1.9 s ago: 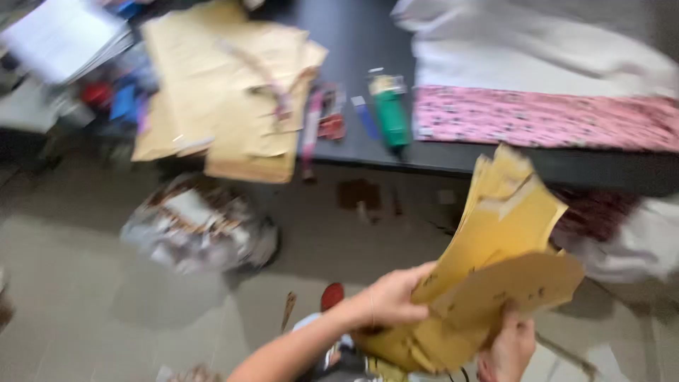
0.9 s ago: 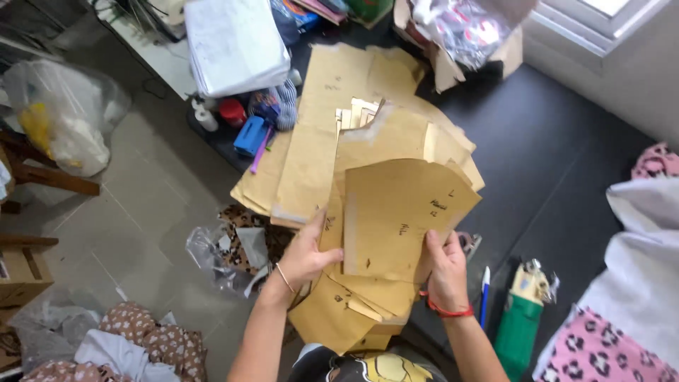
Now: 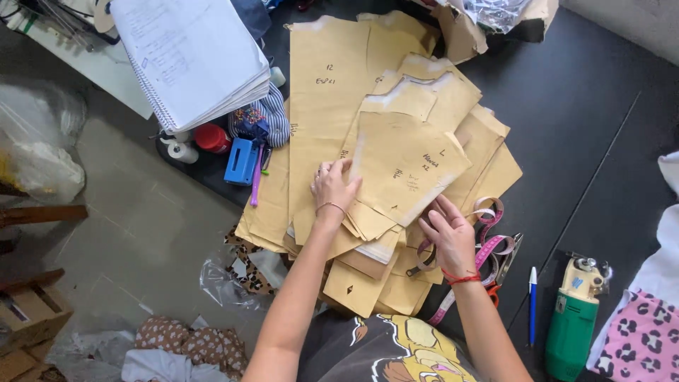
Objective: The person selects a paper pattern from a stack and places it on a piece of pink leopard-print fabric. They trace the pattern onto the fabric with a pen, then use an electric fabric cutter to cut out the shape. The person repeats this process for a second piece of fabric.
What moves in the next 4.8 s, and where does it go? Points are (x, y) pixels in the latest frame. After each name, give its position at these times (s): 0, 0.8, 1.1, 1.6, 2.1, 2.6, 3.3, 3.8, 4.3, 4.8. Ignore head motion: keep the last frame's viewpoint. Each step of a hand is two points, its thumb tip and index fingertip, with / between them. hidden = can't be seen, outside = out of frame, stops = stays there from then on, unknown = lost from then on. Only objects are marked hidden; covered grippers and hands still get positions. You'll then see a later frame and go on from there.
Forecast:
stack of brown paper patterns: (387, 170) (396, 187) (400, 183) (396, 193) (394, 190) (403, 190) (399, 192) (397, 184) stops
brown paper sleeve pattern: (408, 164) (477, 199) (455, 193) (476, 204) (454, 197) (453, 203) (433, 194) stops
long brown paper bodice pattern: hidden hidden hidden hidden hidden hidden (382, 119) (383, 65) (621, 191) outside
blue and white pen: (533, 306) (533, 306) (533, 306) (533, 306) (533, 306) (533, 306) (534, 298) (534, 292) outside outside
left hand: (360, 179)/(351, 162) (374, 198)/(349, 169) (374, 195)/(349, 166) (364, 177)/(350, 167) (380, 191)/(391, 176) (366, 154)/(362, 150) (382, 156)/(375, 151) (377, 79)/(388, 57) (673, 304)/(666, 274) outside/(633, 373)
right hand: (429, 212)/(438, 193) (477, 232)/(496, 226) (464, 230)/(482, 220) (480, 242)/(499, 231) (456, 237)/(477, 223) (455, 245)/(475, 232) (514, 272)/(526, 260) (527, 309)/(532, 306) (663, 352)/(674, 365) outside

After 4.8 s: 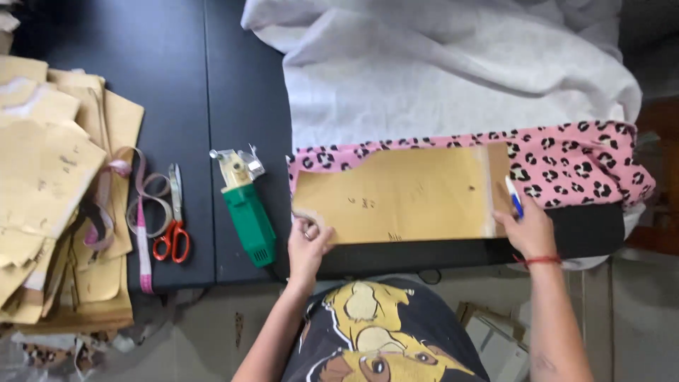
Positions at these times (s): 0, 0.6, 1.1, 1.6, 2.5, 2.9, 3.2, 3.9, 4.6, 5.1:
stack of brown paper patterns: (37, 180) (37, 180) (37, 180) (37, 180) (37, 180) (30, 179) (4, 188) (11, 186) (30, 171) (42, 178)
brown paper sleeve pattern: (45, 175) (45, 175) (45, 175) (45, 175) (45, 175) (31, 153) (18, 153) outside outside (32, 150)
long brown paper bodice pattern: (401, 195) (344, 158) (175, 110) (203, 99) outside outside outside outside stops
blue and white pen: (515, 198) (545, 179) (592, 142) (527, 153) (325, 168) (311, 193) (301, 195) (262, 191) (268, 187) (213, 184)
left hand: (331, 229)/(317, 218) (248, 180)/(240, 180) (131, 190)/(113, 196) (145, 198)/(115, 195) outside outside outside outside outside outside
right hand: (490, 211)/(510, 202) (530, 184)/(532, 187) (593, 155)/(593, 140) (518, 144)/(507, 144) (305, 162)/(308, 156) (308, 173)/(305, 178) (294, 178)/(295, 180) (248, 174)/(255, 175) (256, 171)/(261, 173) (202, 189)/(211, 174)

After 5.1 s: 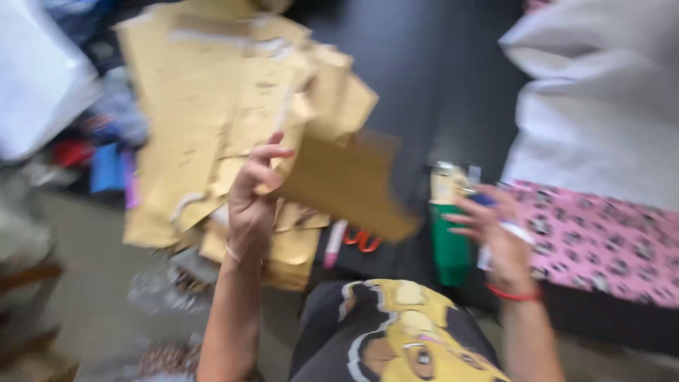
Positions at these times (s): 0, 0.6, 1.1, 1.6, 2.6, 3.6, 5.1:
small brown paper bodice pattern: (345, 183) (585, 253) (582, 248) (594, 137) (559, 135) stops
blue and white pen: (496, 212) outside outside outside outside outside outside
pink leopard-print fabric: (594, 242) (594, 242) (594, 242) (594, 242) (659, 284) (644, 287) (643, 278)
left hand: (284, 180)/(284, 190) (503, 211)/(511, 207) (535, 233)/(547, 208) (552, 154)/(561, 130) (533, 353)/(541, 344) (512, 369)/(525, 370) (515, 356)/(500, 350)
right hand: (495, 216)/(477, 196) (666, 273)/outside (654, 272)/outside outside outside outside outside

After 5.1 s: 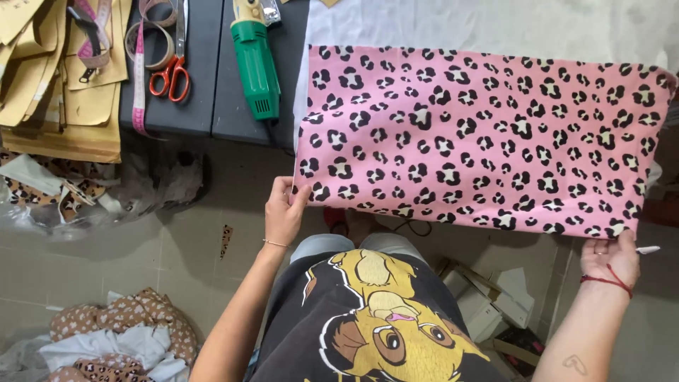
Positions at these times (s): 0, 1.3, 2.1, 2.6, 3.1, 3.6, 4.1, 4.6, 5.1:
blue and white pen: (645, 249) (628, 242) (620, 253) (646, 256) (668, 174) outside (649, 64) (465, 60) outside
pink leopard-print fabric: (477, 138) (503, 121) (482, 142) (490, 136) (489, 104) (490, 69) (484, 53) (483, 41) (446, 45)
left hand: (308, 188)/(299, 188) (338, 111)/(339, 108) (328, 177)/(311, 169) (324, 185)/(314, 182) (302, 86)/(307, 82) (314, 48)/(307, 55) (356, 58)/(343, 51) (367, 59)/(364, 24) (389, 97)/(378, 65)
right hand: (624, 229)/(624, 228) (605, 222)/(614, 220) (598, 236)/(609, 241) (626, 236)/(634, 247) outside (674, 80)/outside (634, 71)/(647, 53) (434, 72)/(445, 46) outside

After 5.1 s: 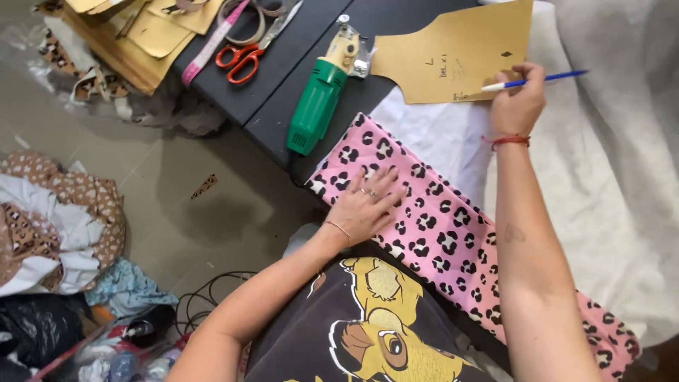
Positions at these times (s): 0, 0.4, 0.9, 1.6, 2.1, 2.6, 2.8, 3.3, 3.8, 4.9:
small brown paper bodice pattern: (456, 55) (439, 161) (399, 213) (406, 208) (403, 208) (404, 207) (407, 213) (404, 211) (402, 209) (394, 211)
blue and white pen: (534, 80) (502, 226) (454, 272) (451, 268) (451, 262) (415, 168) (375, 145) (386, 137) (398, 163) (434, 181)
pink leopard-print fabric: (456, 239) (465, 254) stops
left hand: (396, 214)/(405, 184) (334, 176)/(345, 162) (357, 195)/(373, 186) (390, 236)/(401, 213) (398, 252)/(410, 199) (381, 221)/(384, 176) (378, 221)/(375, 179) (380, 224)/(378, 176) (379, 224)/(379, 171) (377, 222)/(391, 171)
right hand: (501, 80)/(515, 72) (476, 206)/(482, 209) (424, 262)/(435, 250) (417, 260)/(434, 246) (426, 266)/(440, 234) (387, 160)/(390, 152) (350, 149)/(352, 146) (361, 137)/(363, 139) (379, 156)/(379, 152) (416, 173)/(416, 172)

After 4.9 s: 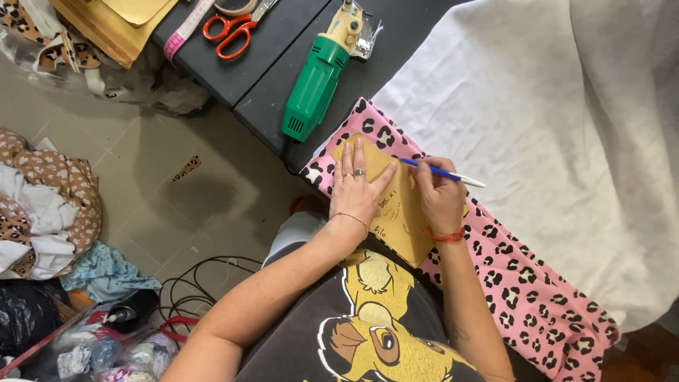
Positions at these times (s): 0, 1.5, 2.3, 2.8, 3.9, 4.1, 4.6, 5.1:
small brown paper bodice pattern: (395, 202) (392, 193) (396, 205) (402, 199) (357, 168) stops
blue and white pen: (440, 173) (433, 198) (354, 128) (399, 178) (385, 167) (372, 180) (349, 175) (322, 159)
left hand: (377, 213)/(394, 160) (387, 208)/(389, 191) (383, 209)/(390, 188) (378, 207)/(386, 191) outside outside outside outside
right hand: (422, 164)/(421, 163) (400, 192)/(402, 187) (337, 148)/(339, 142) (385, 165)/(378, 153) (375, 146)/(379, 133) (367, 151)/(372, 144) (348, 147)/(354, 141) (323, 129)/(329, 124)

